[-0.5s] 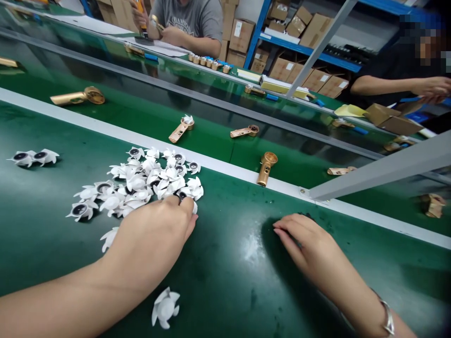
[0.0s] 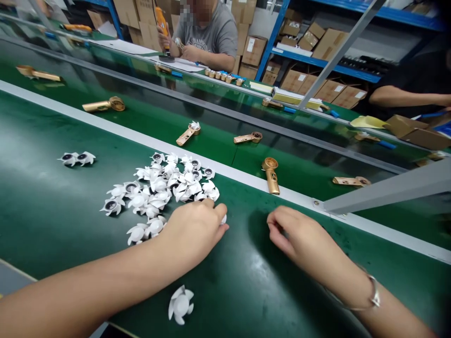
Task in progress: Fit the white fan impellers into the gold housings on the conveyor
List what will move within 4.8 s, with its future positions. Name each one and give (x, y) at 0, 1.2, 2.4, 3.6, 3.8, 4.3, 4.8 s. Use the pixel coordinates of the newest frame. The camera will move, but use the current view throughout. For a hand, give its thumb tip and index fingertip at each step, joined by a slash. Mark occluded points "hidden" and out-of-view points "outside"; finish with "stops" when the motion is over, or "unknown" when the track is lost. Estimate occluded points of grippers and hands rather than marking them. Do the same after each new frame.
gold fan housing: (248, 138) (248, 138) (236, 206) (275, 166) (273, 161) stops
white fan impeller: (221, 218) (230, 204) (226, 199) hidden hidden hidden hidden
left hand: (224, 221)/(217, 219) (246, 220)/(229, 202) (236, 222)/(238, 185) (217, 198)/(221, 179) (203, 198)/(215, 188) (220, 219)/(216, 197) (208, 210)/(211, 203)
right hand: (273, 221)/(273, 229) (251, 222)/(236, 214) (239, 223)/(239, 190) (275, 152)/(279, 158) (289, 164)/(293, 165) (302, 231)/(298, 234) (279, 214)/(282, 223)

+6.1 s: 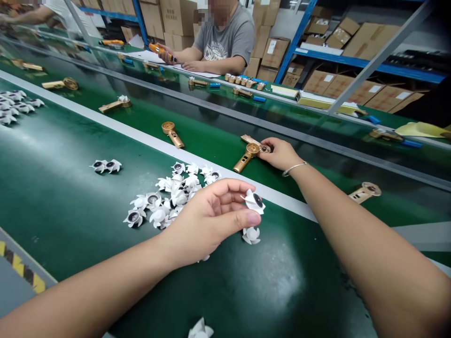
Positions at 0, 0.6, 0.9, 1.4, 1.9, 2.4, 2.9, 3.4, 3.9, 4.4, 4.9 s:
gold fan housing: (256, 143) (307, 250) (302, 249) (286, 254) (287, 254) (322, 213) (341, 198) stops
white fan impeller: (254, 202) (271, 239) (273, 243) (266, 243) (267, 241) (311, 188) hidden hidden hidden hidden hidden
white fan impeller: (251, 234) (251, 234) (251, 234) (251, 234) (251, 234) (251, 234) (250, 237) (249, 238) (244, 240) (283, 256) (275, 246)
left hand: (263, 218)/(254, 194) (280, 267)/(284, 226) (282, 275)/(288, 227) (275, 269)/(281, 231) (272, 255)/(282, 239) (264, 242)/(271, 209) (248, 247)/(255, 234) (252, 249)/(253, 235) (251, 250)/(249, 236) (290, 275)/(284, 249) (284, 266)/(270, 240)
right hand: (257, 148)/(261, 144) (299, 280)/(293, 222) (294, 277)/(291, 225) (282, 271)/(278, 233) (287, 274)/(284, 236) (309, 186)/(317, 189) (353, 256)/(345, 256) (375, 298)/(362, 288) (351, 286)/(352, 299) (300, 258)/(300, 272) (300, 263)/(283, 259)

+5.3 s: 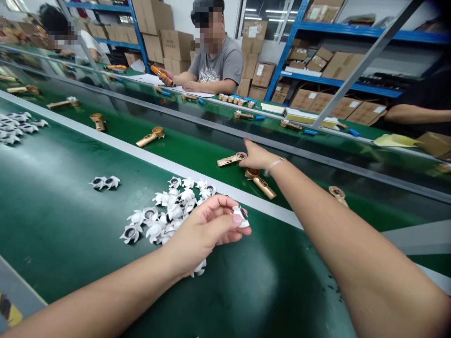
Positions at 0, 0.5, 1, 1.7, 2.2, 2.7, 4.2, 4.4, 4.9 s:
gold fan housing: (232, 159) (265, 197) (269, 253) (264, 251) (262, 204) (165, 142) stops
gold fan housing: (338, 195) (338, 195) (338, 195) (338, 195) (338, 195) (338, 195) (338, 195) (338, 195) (239, 167)
white fan impeller: (240, 217) (232, 209) (257, 241) (251, 240) hidden hidden hidden hidden hidden
white fan impeller: hidden hidden hidden hidden (199, 271) hidden (284, 274) (267, 249) (249, 223)
left hand: (247, 214)/(239, 212) (243, 218)/(239, 201) (260, 258)/(265, 226) (259, 254)/(258, 227) (227, 250)/(226, 225) (213, 262)/(215, 253) (294, 293)/(295, 259) (279, 258)/(276, 233) (256, 226)/(258, 203)
right hand: (236, 154)/(237, 146) (259, 202)/(265, 173) (261, 265)/(258, 225) (261, 263)/(255, 232) (262, 183)/(265, 191) (342, 268)/(335, 268) (299, 280)/(292, 282) (290, 258)/(276, 245) (239, 170)/(243, 169)

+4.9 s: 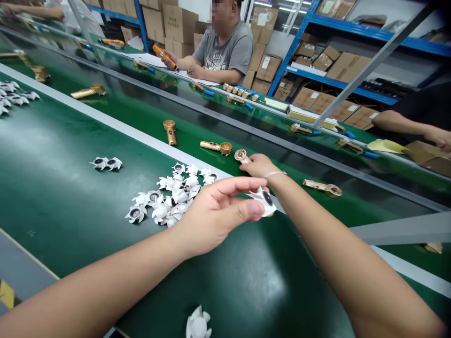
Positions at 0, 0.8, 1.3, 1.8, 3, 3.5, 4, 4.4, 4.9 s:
gold fan housing: (242, 158) (275, 205) (267, 209) (266, 221) (265, 233) (315, 192) (248, 165) stops
white fan impeller: (264, 202) (258, 203) (254, 210) (253, 220) (259, 231) hidden hidden hidden hidden
white fan impeller: (198, 324) (198, 324) (198, 324) (198, 324) (198, 324) (198, 324) (245, 300) (296, 275) (290, 269)
left hand: (268, 205)/(269, 187) (264, 216)/(258, 193) (267, 223)/(263, 191) (264, 236)/(272, 207) (274, 237)/(271, 219) (179, 327)/(213, 274) unknown
right hand: (241, 160)/(245, 160) (266, 220)/(277, 231) (263, 231)/(269, 240) (259, 241)/(266, 254) (245, 250)/(245, 238) (307, 203)/(310, 194) (328, 273)/(325, 278) (315, 270)/(315, 281) (300, 269)/(296, 278)

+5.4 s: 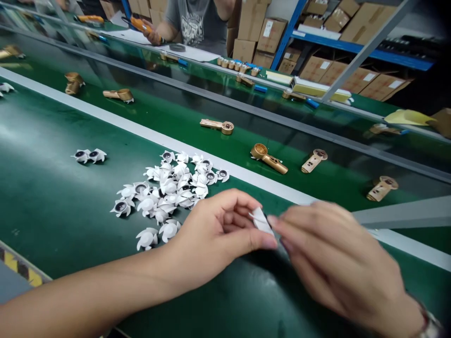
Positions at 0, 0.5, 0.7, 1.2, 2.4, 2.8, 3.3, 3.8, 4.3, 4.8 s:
gold fan housing: (216, 125) (210, 117) (247, 130) (282, 258) (276, 248) (278, 178) (256, 139) stops
white fan impeller: (262, 223) (237, 177) (236, 185) (259, 236) (258, 234) (261, 166) (262, 132) stops
white fan impeller: hidden hidden hidden hidden hidden hidden (241, 210) (254, 219) (263, 238) (260, 243)
left hand: (277, 241)/(262, 216) (248, 197)/(243, 172) (252, 212)/(248, 176) (276, 264)/(275, 216) (273, 258)/(275, 233) (253, 199)/(241, 159) (236, 213)/(239, 209) (254, 228)/(256, 211) (275, 259)/(267, 238) (275, 264)/(267, 239)
right hand: (285, 230)/(265, 216) (211, 120)/(214, 108) (247, 145)/(262, 106) (287, 269)/(276, 211) (277, 260)/(263, 222) (271, 158)/(278, 163) (333, 241)/(324, 241) (327, 257)/(323, 259) (279, 240)/(273, 245) (276, 244)/(270, 248)

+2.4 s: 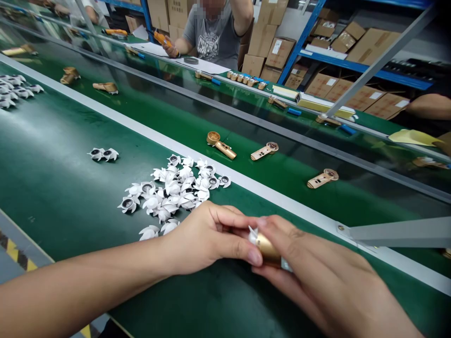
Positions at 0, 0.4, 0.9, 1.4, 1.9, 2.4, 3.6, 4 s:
gold fan housing: (268, 249) (278, 188) (258, 150) stops
gold fan housing: (264, 150) (264, 150) (264, 150) (264, 150) (264, 150) (264, 150) (258, 155) (275, 213)
white fan impeller: (253, 236) (261, 175) (264, 144) stops
white fan impeller: hidden hidden (240, 216) (252, 226) (259, 244) (255, 249) (217, 175) (241, 205)
left hand: (266, 261)/(269, 239) (252, 206)/(243, 168) (235, 219)/(238, 215) (251, 234)/(255, 219) (269, 264)/(263, 245) (268, 269)/(263, 246) (232, 194)/(218, 170) (258, 237)/(243, 200)
right hand: (270, 264)/(259, 227) (272, 168)/(278, 173) (329, 255)/(321, 254) (323, 271)/(318, 273) (274, 247)/(267, 251) (271, 250)/(265, 254) (250, 166)/(253, 151) (266, 240)/(262, 214)

